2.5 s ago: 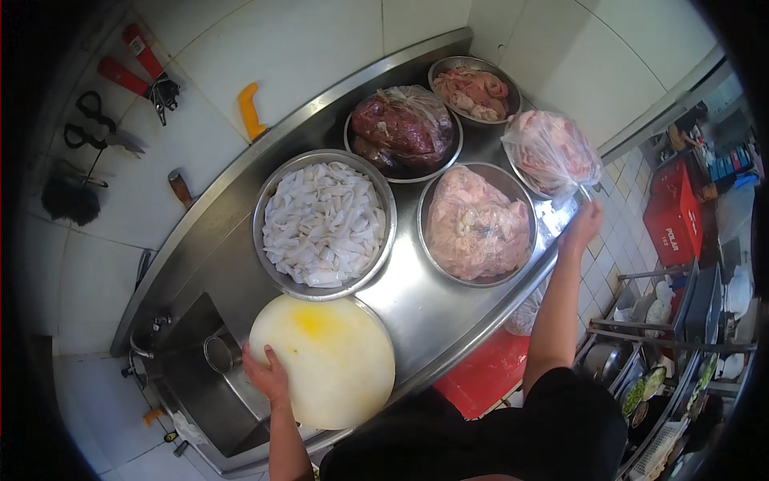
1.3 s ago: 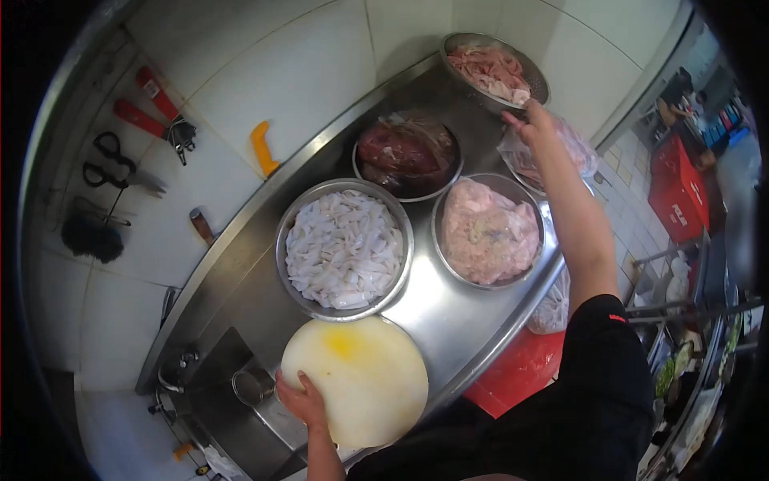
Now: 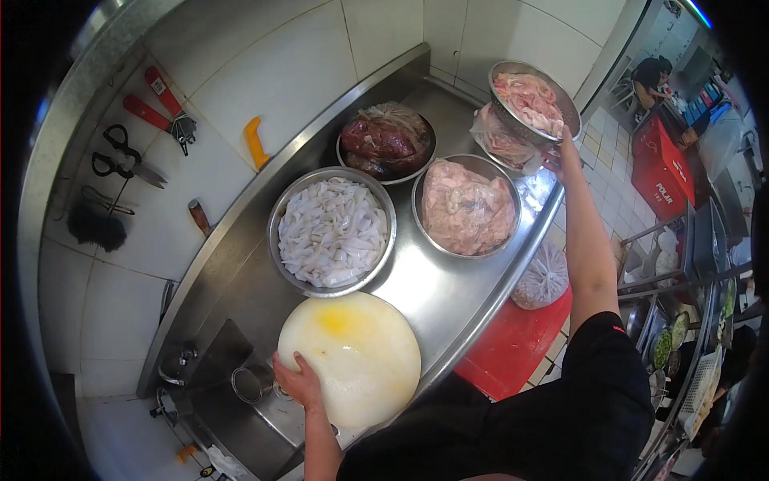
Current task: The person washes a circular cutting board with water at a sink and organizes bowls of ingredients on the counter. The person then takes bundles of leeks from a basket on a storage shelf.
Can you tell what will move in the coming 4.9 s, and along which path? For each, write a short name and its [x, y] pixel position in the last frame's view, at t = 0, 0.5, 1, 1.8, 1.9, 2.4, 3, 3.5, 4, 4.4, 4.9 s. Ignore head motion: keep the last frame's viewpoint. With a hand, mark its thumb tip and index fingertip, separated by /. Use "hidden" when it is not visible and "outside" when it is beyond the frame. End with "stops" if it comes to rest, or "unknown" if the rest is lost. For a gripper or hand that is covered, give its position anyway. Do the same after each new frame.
round white cutting board: [348, 358] [350, 358] [350, 358] [350, 360] [350, 359] [349, 359] [349, 359] [350, 358] [349, 359] [347, 362] [336, 371]
steel bowl of sliced meat: [533, 103] [534, 104] [509, 87] [444, 54] [445, 55] [441, 53] stops
steel bowl of plastic-bagged pink meat: [509, 139] [509, 141] [491, 124] [430, 94] [431, 95] [426, 95] [431, 94] [439, 92] stops
steel bowl of pale pink meat: [466, 207] [466, 207] [466, 207] [466, 207] [466, 207] [466, 207] [466, 207] [467, 205] [503, 136] stops
steel bowl of white squid pieces: [332, 231] [332, 231] [332, 231] [332, 231] [332, 231] [332, 231] [332, 231] [332, 231] [332, 231] [330, 233] [442, 269]
left hand: [296, 356]/[276, 355] [297, 356]/[275, 355] [297, 357]/[275, 355] [298, 357]/[276, 356] [298, 357]/[276, 355] [297, 358]/[276, 357] [299, 356]/[277, 354] [297, 355]/[275, 353] [298, 358]/[277, 356] [299, 365]/[275, 363] [294, 383]/[268, 382]
right hand: [562, 128]/[554, 136] [572, 148]/[549, 155] [549, 118]/[517, 123] [482, 76]/[467, 98] [484, 76]/[465, 92] [461, 60]/[460, 71] [475, 69]/[472, 76] [450, 255]/[459, 227] [478, 187]/[488, 162] [382, 242]/[387, 242] [504, 275]/[505, 271]

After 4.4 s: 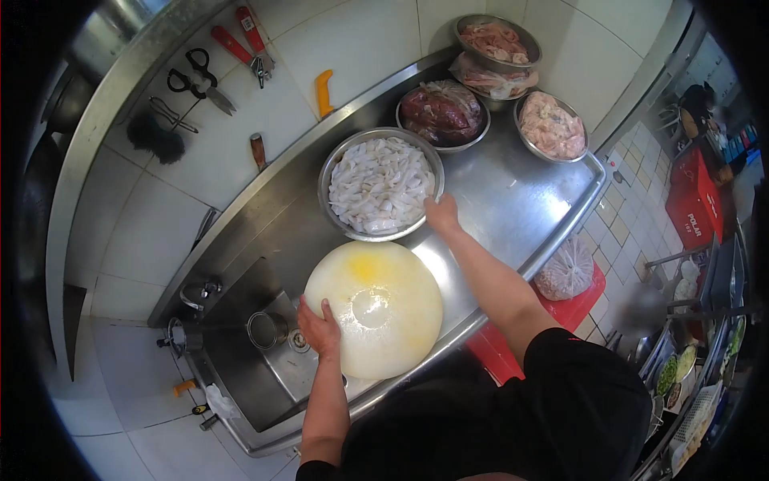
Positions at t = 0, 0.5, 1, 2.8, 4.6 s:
round white cutting board: [373, 309] [361, 317] [355, 323] hidden hidden
steel bowl of white squid pieces: [381, 184] [480, 231] [533, 203] [561, 235] [561, 235]
left hand: [325, 304]/[302, 300] [316, 323]/[290, 318] [390, 319]/[379, 293] unknown
right hand: [428, 200]/[431, 202] [534, 251]/[536, 248] [568, 246]/[562, 246] unknown

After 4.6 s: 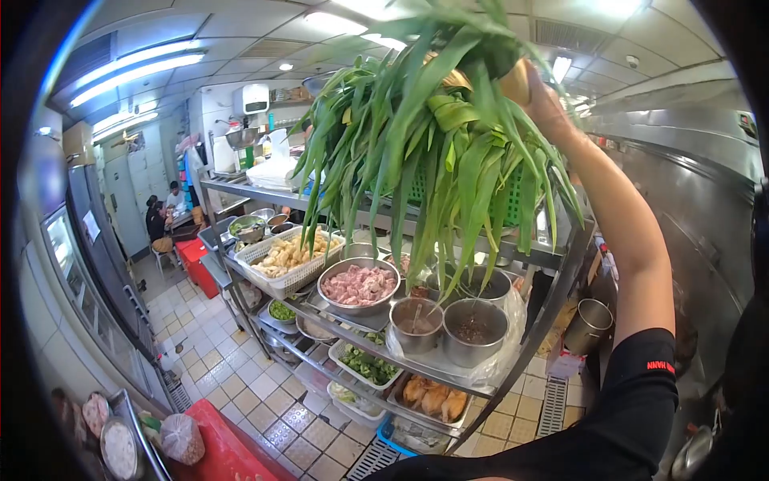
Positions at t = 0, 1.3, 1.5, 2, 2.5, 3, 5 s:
slim paper-wrapped leek bundle: [505, 75] [295, 4] [150, 129] [192, 427] outside outside hidden
left hand: [260, 475]/[237, 473] [233, 451]/[204, 433] [230, 428]/[197, 395] [243, 453]/[222, 444] [242, 468]/[235, 453] outside unknown
right hand: [502, 100]/[517, 54] [118, 125]/[138, 88] [38, 279]/[40, 270] outside outside/[238, 466] [453, 441]/[455, 422] unknown

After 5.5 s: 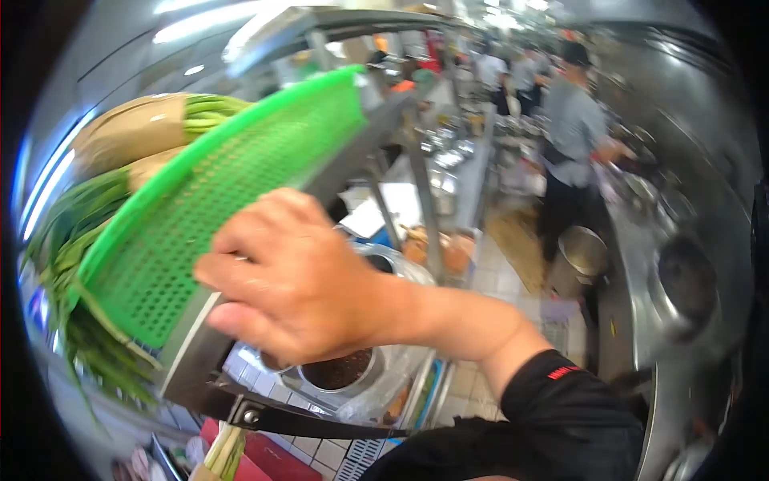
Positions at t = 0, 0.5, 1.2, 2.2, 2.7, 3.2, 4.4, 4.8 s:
slim paper-wrapped leek bundle: hidden outside outside outside outside [195, 459] outside outside
paper-wrapped trimmed scallion bundle: [142, 132] [142, 132] [141, 109] outside outside outside [125, 151] [125, 151]
right hand: [226, 323]/[225, 278] [212, 84]/[214, 58] [190, 107]/[181, 86] outside unknown

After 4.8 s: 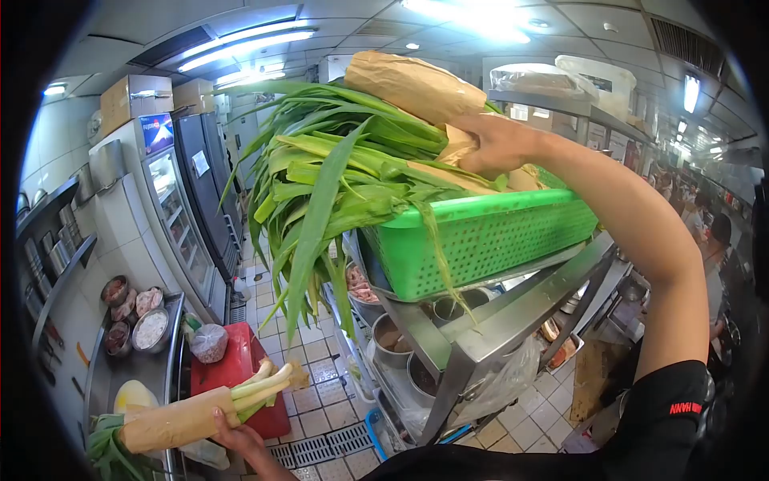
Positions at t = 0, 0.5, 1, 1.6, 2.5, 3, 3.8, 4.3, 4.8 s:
slim paper-wrapped leek bundle: [180, 420] [177, 423] [168, 434] [129, 380] [132, 350] [65, 302] [180, 100] outside [483, 34]
thick paper-wrapped leek bundle: [466, 147] [478, 138] [499, 118] [504, 138] [542, 40] [652, 99] [689, 261] [655, 374] [626, 437]
left hand: [213, 412]/[203, 405] [212, 417]/[198, 408] [200, 424]/[189, 415] [166, 376]/[151, 357] [171, 380]/[153, 338] [65, 331]/[83, 296] unknown
right hand: [475, 174]/[457, 148] [480, 133]/[457, 116] [495, 63]/[483, 72] [512, 172]/[489, 127] [505, 17]/outside [632, 51]/[619, 29] [713, 248]/[694, 228] [671, 383]/[667, 358] [632, 446]/[633, 427]

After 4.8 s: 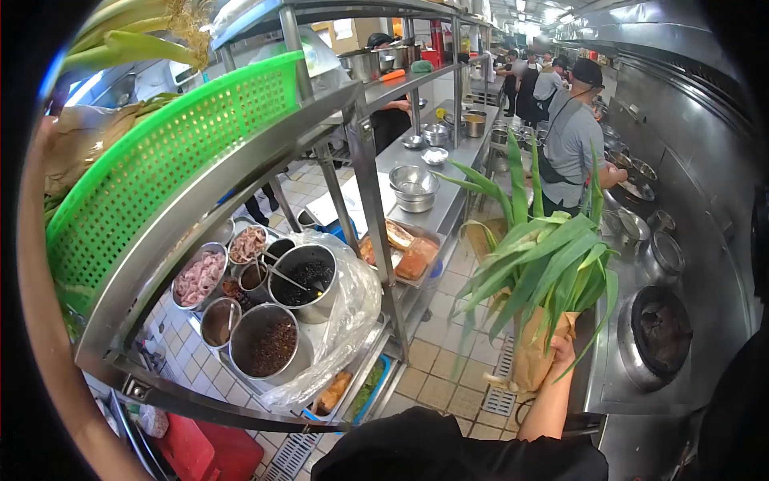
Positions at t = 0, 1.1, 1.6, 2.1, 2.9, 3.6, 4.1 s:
thick paper-wrapped leek bundle: [541, 331] [514, 324] [515, 340] [519, 352] [515, 355] [520, 350] [487, 407]
right hand: [552, 343]/[545, 315] [528, 334]/[518, 307] [530, 349]/[521, 311] [530, 364]/[526, 324] [523, 363]/[516, 328] [527, 355]/[521, 342] [510, 410]/[494, 387]

